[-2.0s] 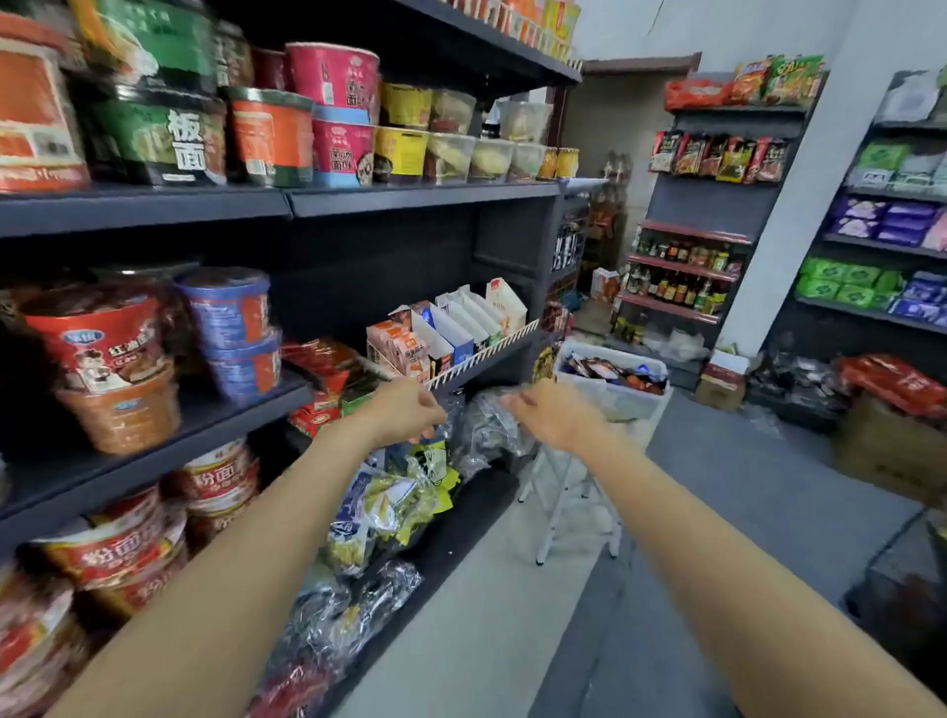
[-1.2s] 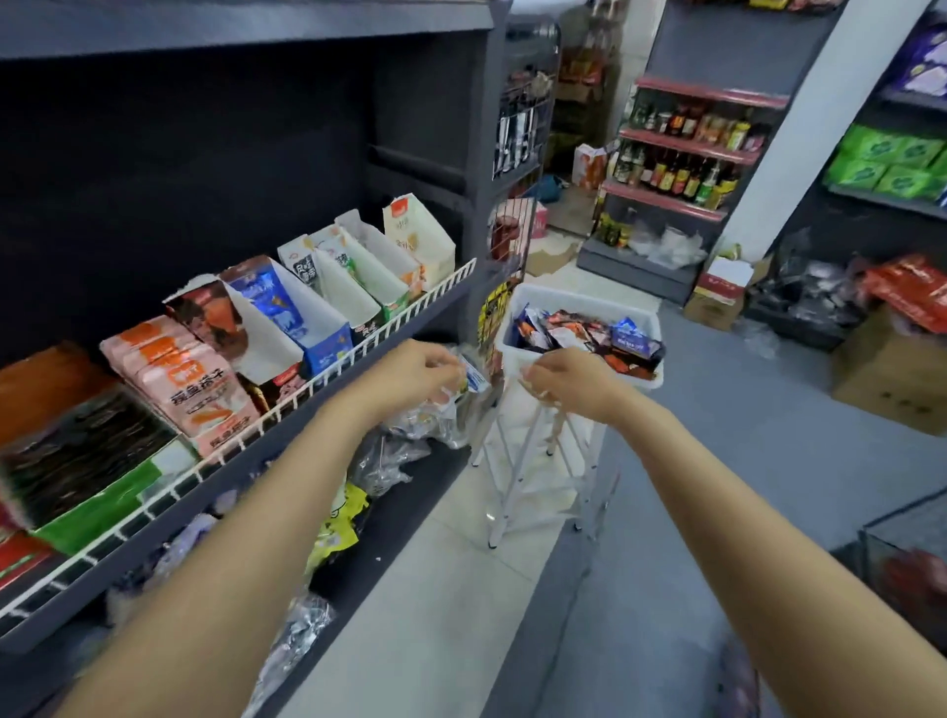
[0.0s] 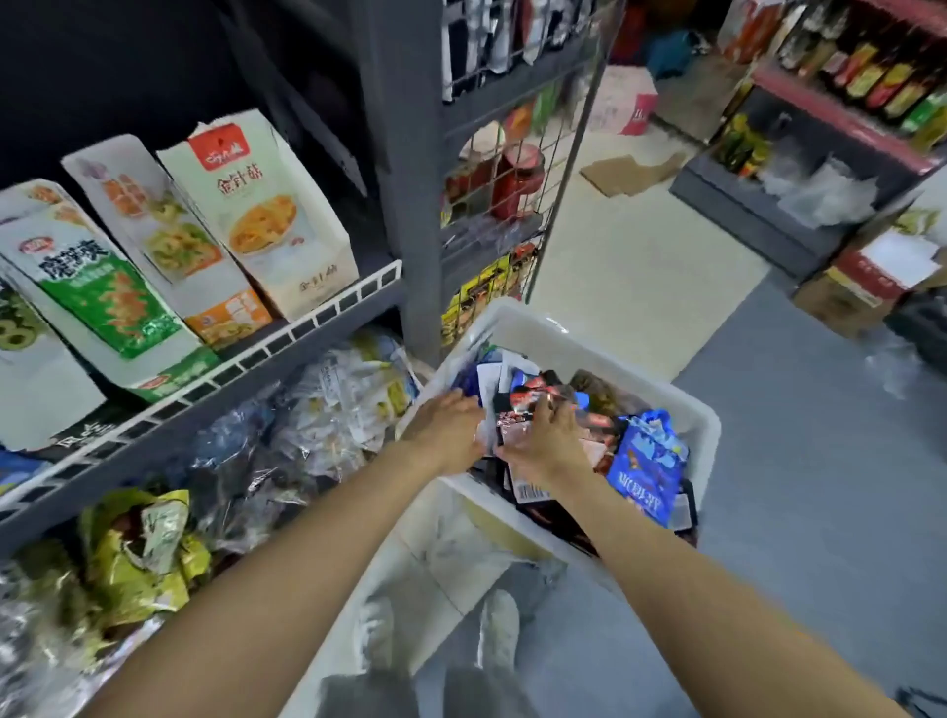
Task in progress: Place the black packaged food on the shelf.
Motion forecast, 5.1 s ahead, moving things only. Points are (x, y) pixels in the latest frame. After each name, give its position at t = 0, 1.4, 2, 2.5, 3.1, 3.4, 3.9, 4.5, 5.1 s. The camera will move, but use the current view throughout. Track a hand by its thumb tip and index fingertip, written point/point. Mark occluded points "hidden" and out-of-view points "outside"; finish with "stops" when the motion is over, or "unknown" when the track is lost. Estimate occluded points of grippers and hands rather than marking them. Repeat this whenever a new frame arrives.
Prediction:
black snack packet: hidden (325, 369) outside outside outside outside outside hidden hidden
black snack packet: (525, 415) (387, 347) outside outside outside outside outside outside outside
left hand: (485, 436)/(485, 410) (317, 360)/(336, 352) outside outside outside outside outside outside outside
right hand: (496, 444)/(548, 391) (366, 324)/(338, 318) outside outside outside outside outside outside outside

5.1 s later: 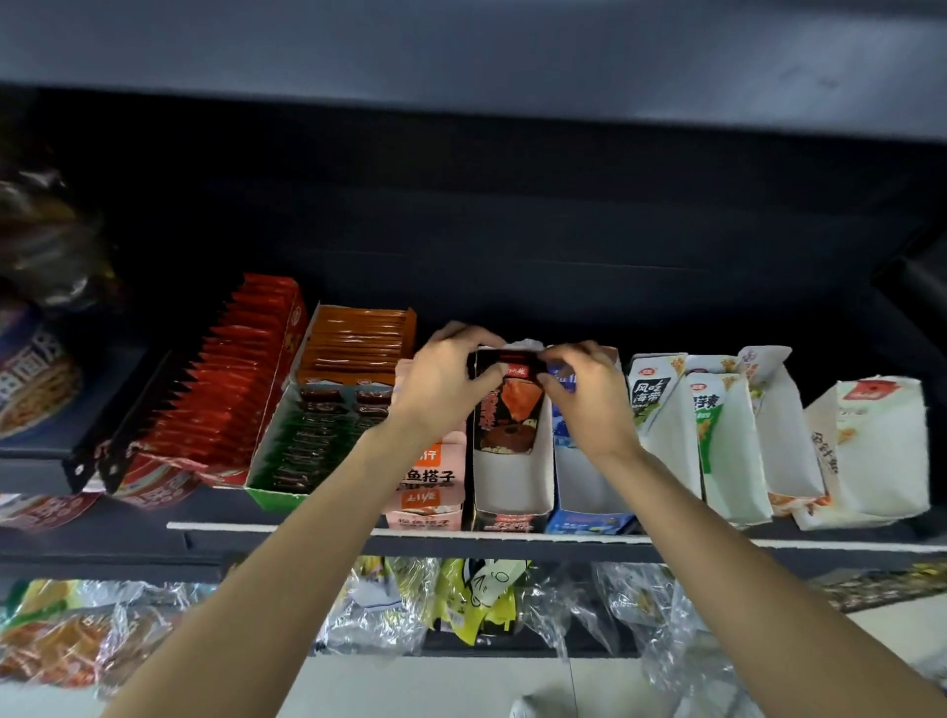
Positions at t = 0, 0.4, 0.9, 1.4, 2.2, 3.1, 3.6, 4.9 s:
black snack packet: (507, 404) (520, 420) (520, 420) (520, 420) (520, 420) (520, 420) hidden hidden
black snack packet: hidden hidden outside outside outside (526, 389) (511, 412) hidden
black snack packet: hidden hidden outside outside outside (621, 424) (614, 403) (505, 420)
left hand: (502, 364)/(503, 341) (711, 519)/(720, 516) outside outside outside (515, 345)/(516, 340) (505, 376)/(509, 367) (441, 379)/(475, 351)
right hand: (544, 374)/(538, 351) (770, 542)/(753, 522) outside outside outside (659, 385)/(678, 382) (653, 355)/(653, 353) (526, 386)/(517, 373)

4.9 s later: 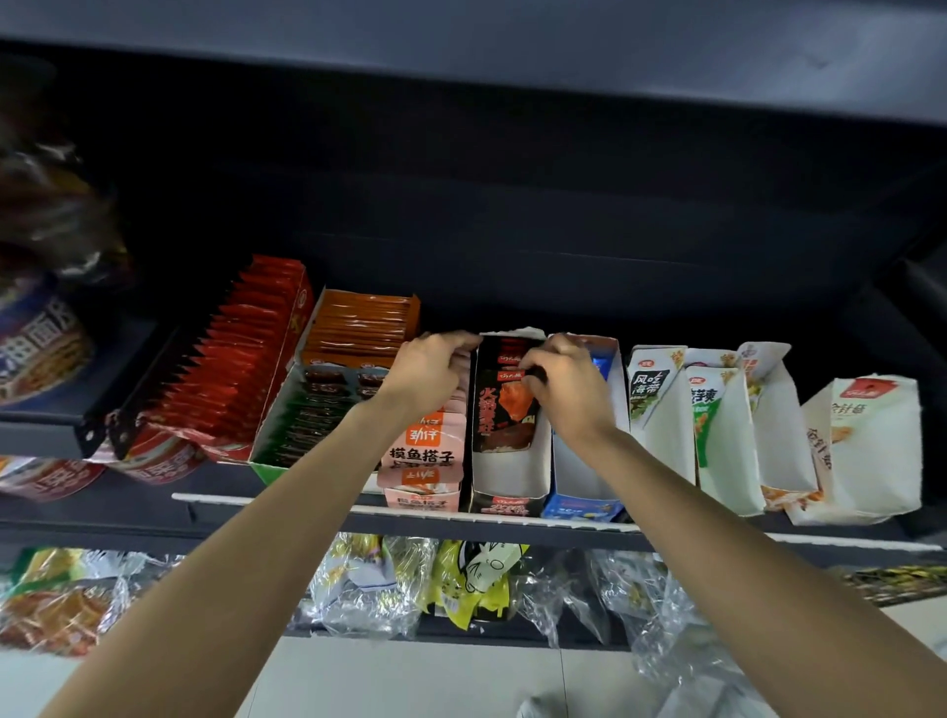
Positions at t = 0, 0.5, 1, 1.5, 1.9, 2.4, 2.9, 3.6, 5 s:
black snack packet: hidden hidden hidden outside outside outside outside (577, 414) (512, 407)
black snack packet: hidden hidden hidden outside outside outside outside (683, 462) (606, 394)
left hand: (445, 362)/(480, 336) (567, 414)/(578, 394) outside outside outside outside outside (580, 364)/(573, 366) (528, 365)/(530, 349)
right hand: (528, 372)/(520, 359) (620, 420)/(610, 398) outside outside outside outside outside (711, 412)/(703, 398) (641, 353)/(630, 351)

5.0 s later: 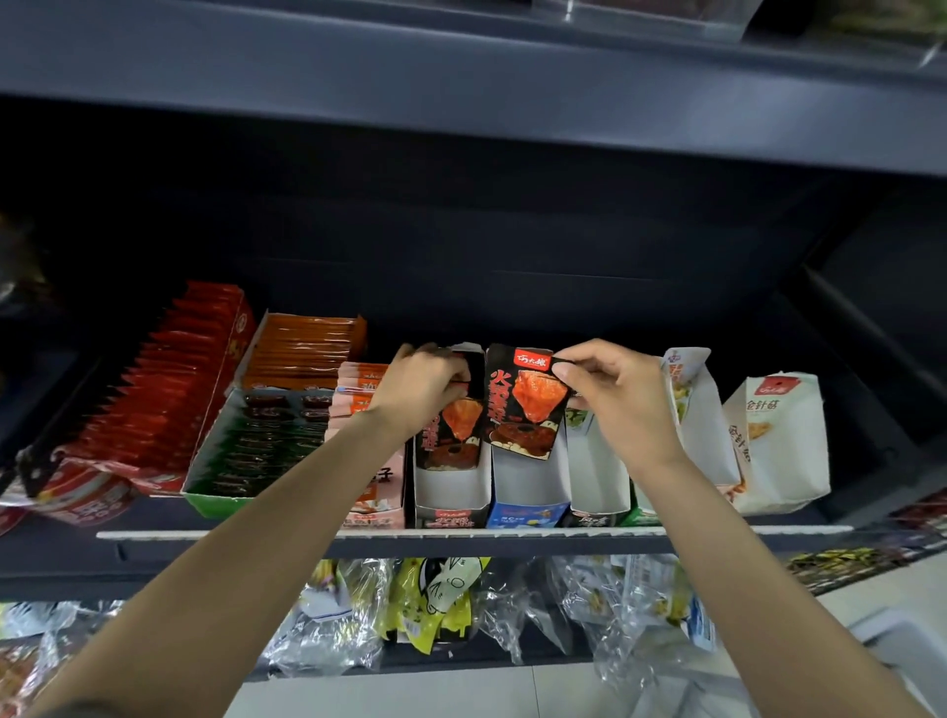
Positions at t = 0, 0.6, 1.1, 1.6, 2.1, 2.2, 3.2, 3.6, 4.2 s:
black snack packet: (525, 401) (447, 404) (448, 429) (462, 451) stops
left hand: (466, 379)/(468, 364) (405, 371)/(411, 354) (408, 375)/(411, 353) (630, 489)/(635, 471) outside outside outside outside outside
right hand: (560, 362)/(550, 360) (471, 369)/(464, 364) (476, 391)/(466, 370) (673, 513)/(660, 487) outside outside outside outside outside

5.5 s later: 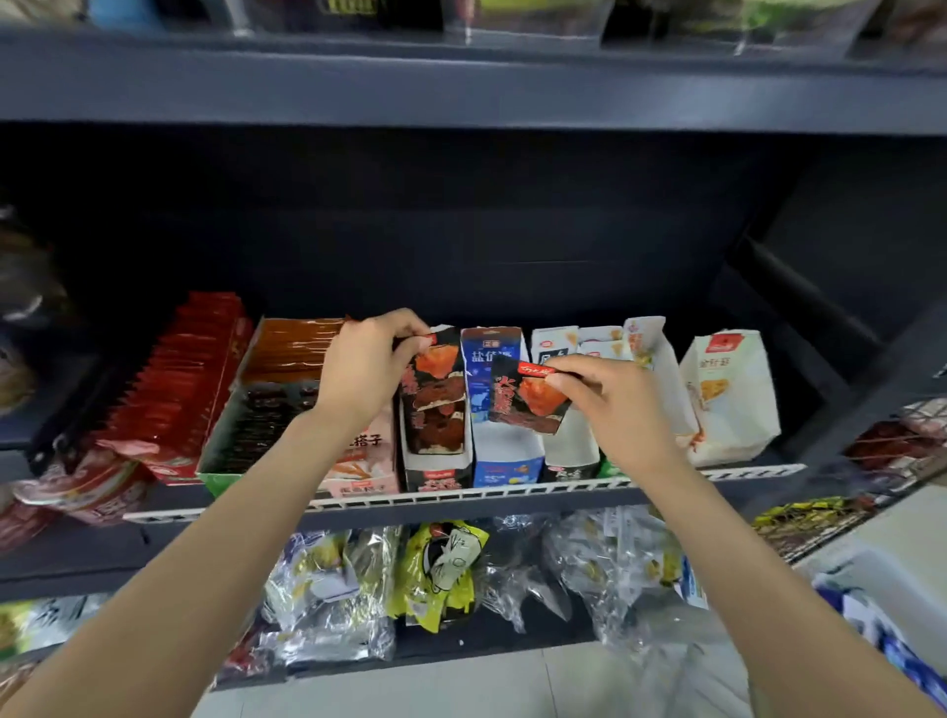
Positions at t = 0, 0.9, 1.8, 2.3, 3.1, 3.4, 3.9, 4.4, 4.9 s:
black snack packet: (435, 370) (427, 407) hidden hidden hidden hidden hidden hidden hidden
black snack packet: (528, 395) (450, 366) (433, 410) (438, 417) stops
black snack packet: hidden hidden hidden hidden outside outside outside outside (596, 509)
black snack packet: hidden hidden hidden hidden hidden hidden outside outside (698, 531)
left hand: (426, 335)/(425, 334) (388, 353)/(395, 336) (390, 375)/(389, 348) (615, 493)/(620, 484) outside outside outside (911, 622)/(910, 620) (558, 475)/(561, 461)
right hand: (554, 373)/(538, 362) (478, 336)/(466, 327) (439, 375)/(438, 352) (672, 506)/(662, 486) outside outside outside outside (721, 526)/(705, 503)

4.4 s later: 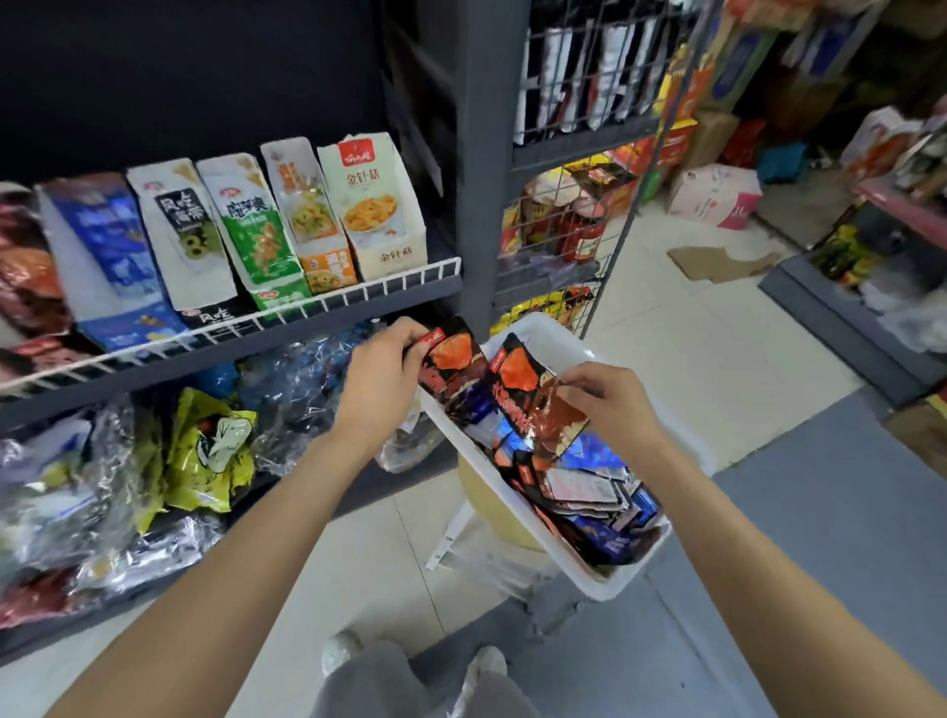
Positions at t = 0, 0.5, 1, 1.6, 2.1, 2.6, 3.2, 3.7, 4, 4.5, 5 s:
black snack packet: (453, 366) (82, 310) outside outside outside outside outside outside hidden hidden hidden
black snack packet: (536, 397) (226, 310) outside (40, 203) (62, 182) (58, 179) outside outside (14, 286) (24, 286) (24, 286)
left hand: (421, 337)/(428, 337) (36, 288)/(53, 276) outside outside outside outside outside outside outside outside (344, 339)/(354, 338)
right hand: (558, 389)/(553, 390) (239, 299)/(204, 279) (4, 212)/outside (41, 180)/(43, 137) (62, 161)/(46, 144) (56, 161)/(48, 151) (2, 227)/(4, 219) (6, 245)/(11, 249) (18, 256)/(19, 248) (35, 242)/(26, 225) (403, 374)/(391, 379)

